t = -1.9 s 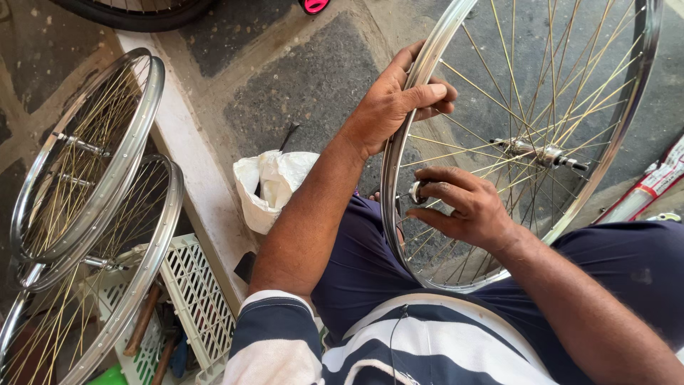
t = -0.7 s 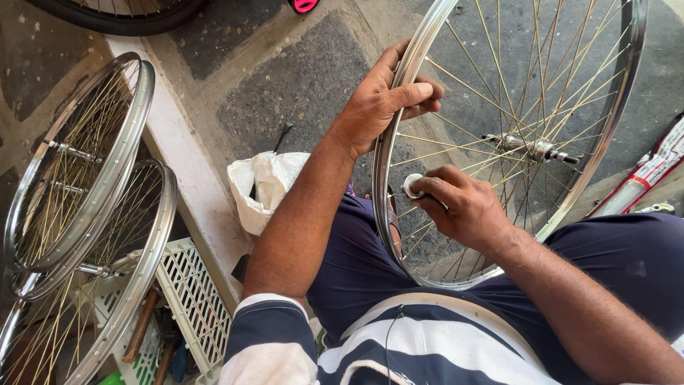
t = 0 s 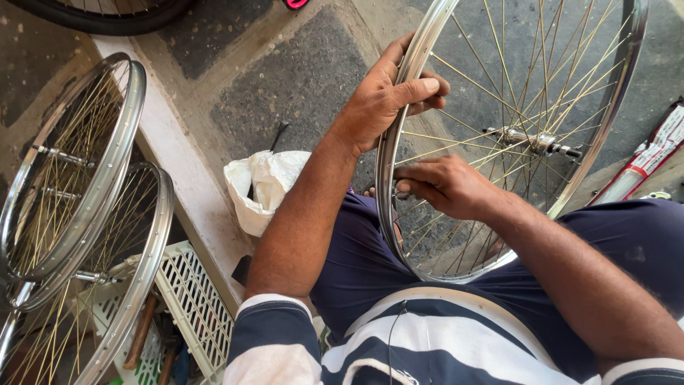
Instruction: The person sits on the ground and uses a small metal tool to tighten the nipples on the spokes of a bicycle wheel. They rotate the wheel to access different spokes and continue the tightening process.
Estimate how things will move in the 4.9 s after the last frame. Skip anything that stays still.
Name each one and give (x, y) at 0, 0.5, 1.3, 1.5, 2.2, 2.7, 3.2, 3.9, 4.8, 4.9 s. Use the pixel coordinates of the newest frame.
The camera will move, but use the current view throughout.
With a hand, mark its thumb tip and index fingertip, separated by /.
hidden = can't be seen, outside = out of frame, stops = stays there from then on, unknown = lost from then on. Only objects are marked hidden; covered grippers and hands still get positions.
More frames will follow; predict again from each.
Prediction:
small round metal spoke wrench: (402, 189) (399, 193) (400, 193) (403, 193) (402, 189) (401, 194) (401, 206) (412, 241) (417, 165) (403, 162)
left hand: (430, 85)/(422, 35) (430, 83)/(422, 33) (437, 66)/(436, 37) (438, 70)/(439, 45) (437, 68)/(433, 34) (437, 73)/(435, 39) (433, 46)/(436, 20) (415, 45)/(428, 66) (414, 51)/(421, 96) (414, 49)/(422, 95)
right hand: (401, 192)/(395, 177) (403, 194)/(405, 189) (392, 197)/(395, 183) (404, 209)/(412, 196) (400, 201)/(409, 185) (406, 204)/(392, 182) (392, 219)/(391, 196) (423, 262)/(418, 252) (413, 180)/(422, 166) (403, 182)/(405, 165)

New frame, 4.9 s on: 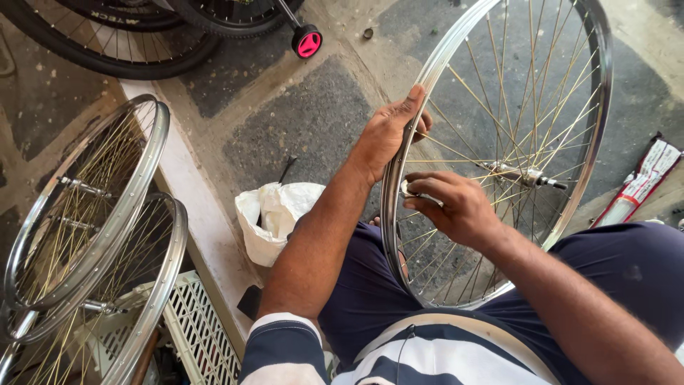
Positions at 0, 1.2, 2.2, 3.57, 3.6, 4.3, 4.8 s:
small round metal spoke wrench: (407, 188) (428, 192) (404, 183) (402, 224) (401, 226) (430, 229) (427, 235)
left hand: (416, 90)/(424, 129) (402, 84)/(420, 90) (411, 94)/(426, 99) (410, 85)/(428, 86) (408, 84)/(426, 89) (413, 94)/(429, 100) (405, 73)/(428, 100)
right hand: (407, 207)/(409, 191) (428, 207)/(432, 193) (404, 200)/(406, 184) (407, 227)/(405, 219) (407, 232)/(405, 223) (441, 227)/(433, 221) (427, 253)/(427, 236)

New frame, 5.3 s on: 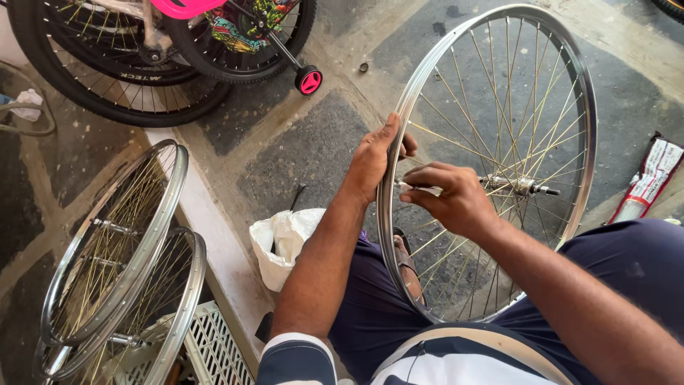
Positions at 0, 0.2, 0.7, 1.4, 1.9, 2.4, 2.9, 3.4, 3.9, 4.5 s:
small round metal spoke wrench: (405, 189) (407, 193) (407, 203) (406, 217) (405, 216) (401, 219) (401, 222) (404, 228) (421, 236) (411, 214)
left hand: (390, 117)/(408, 147) (394, 118)/(416, 155) (411, 127)/(411, 104) (417, 141)/(415, 109) (416, 140)/(414, 109) (413, 139)/(414, 112) (411, 137)/(412, 112) (404, 125)/(406, 102) (393, 120)/(404, 104) (394, 121)/(408, 133)
right hand: (403, 199)/(405, 185) (403, 185)/(400, 186) (397, 207)/(397, 201) (403, 228)/(405, 207) (401, 232)/(405, 213) (405, 226)/(388, 215) (400, 224)/(405, 214) (396, 241)/(399, 221) (420, 236)/(411, 226) (411, 230)/(412, 215)

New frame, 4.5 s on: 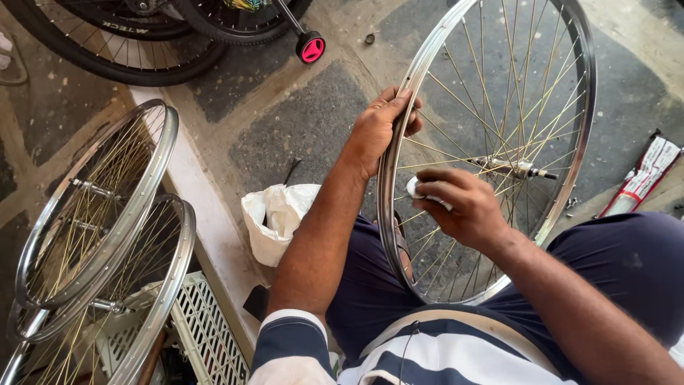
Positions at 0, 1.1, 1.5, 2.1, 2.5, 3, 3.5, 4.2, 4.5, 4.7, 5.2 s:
small round metal spoke wrench: (416, 188) (404, 195) (420, 190) (410, 194) (406, 198) (401, 202) (405, 204) (402, 198) (399, 218) (401, 231) (412, 247)
left hand: (404, 89)/(417, 103) (401, 82)/(421, 99) (401, 85)/(423, 99) (403, 88)/(422, 102) (406, 90)/(425, 104) (417, 94)/(427, 103) (419, 95)/(425, 104) (413, 94)/(422, 97) (418, 80)/(427, 59) (415, 75)/(431, 65) (411, 84)/(425, 82)
right hand: (415, 204)/(417, 189) (398, 207)/(396, 191) (410, 212)/(418, 185) (412, 212)/(411, 193) (405, 207)/(401, 192) (391, 210)/(403, 205) (403, 221)/(400, 200) (402, 213)/(388, 200) (395, 231)/(397, 214) (407, 239)/(405, 230) (422, 257)/(413, 242)

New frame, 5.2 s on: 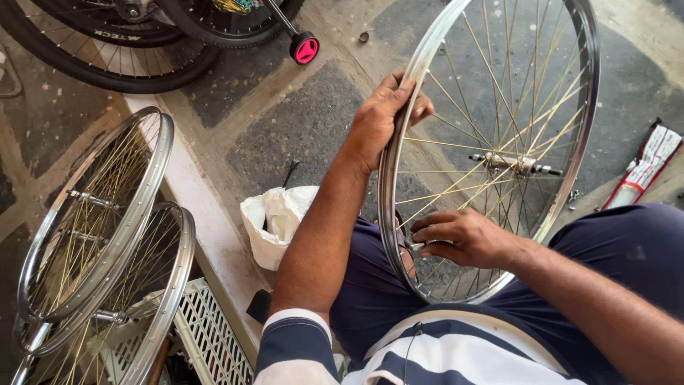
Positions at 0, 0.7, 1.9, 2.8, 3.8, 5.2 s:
small round metal spoke wrench: (415, 244) (408, 199) (409, 210) (406, 209) (405, 193) (409, 201)
left hand: (408, 78)/(423, 76) (389, 69)/(424, 87) (394, 65)/(430, 82) (402, 64)/(429, 48) (387, 69)/(427, 77) (400, 67)/(436, 85)
right hand: (425, 254)/(415, 239) (408, 213)/(399, 189) (403, 222)/(408, 209) (410, 215)/(408, 204) (399, 207)/(402, 188) (399, 187)/(409, 181)

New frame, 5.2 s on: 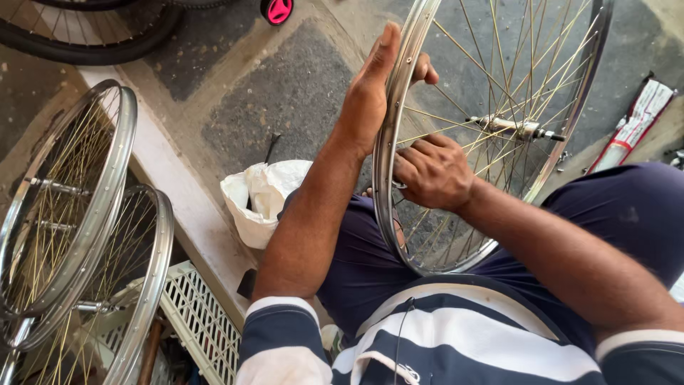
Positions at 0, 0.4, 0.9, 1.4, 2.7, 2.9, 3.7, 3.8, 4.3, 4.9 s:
small round metal spoke wrench: (399, 183) (402, 177) (399, 189) (399, 175) (391, 175) (394, 182) (398, 185) (398, 186) (395, 205) (395, 203)
left hand: (383, 36)/(424, 56) (380, 38)/(425, 48) (379, 22)/(429, 32) (391, 45)/(406, 65) (389, 53)/(402, 62) (390, 59)/(401, 68) (391, 53)/(402, 47) (390, 55)/(402, 34) (389, 50)/(407, 44) (392, 50)/(408, 56)
right hand: (387, 169)/(397, 161) (399, 198)/(398, 182) (407, 188)/(395, 181) (405, 195)/(399, 178) (374, 186)/(394, 180) (402, 210)/(401, 186) (390, 187)/(400, 175) (389, 192)/(398, 177) (400, 212)/(393, 200) (399, 195)/(390, 192)

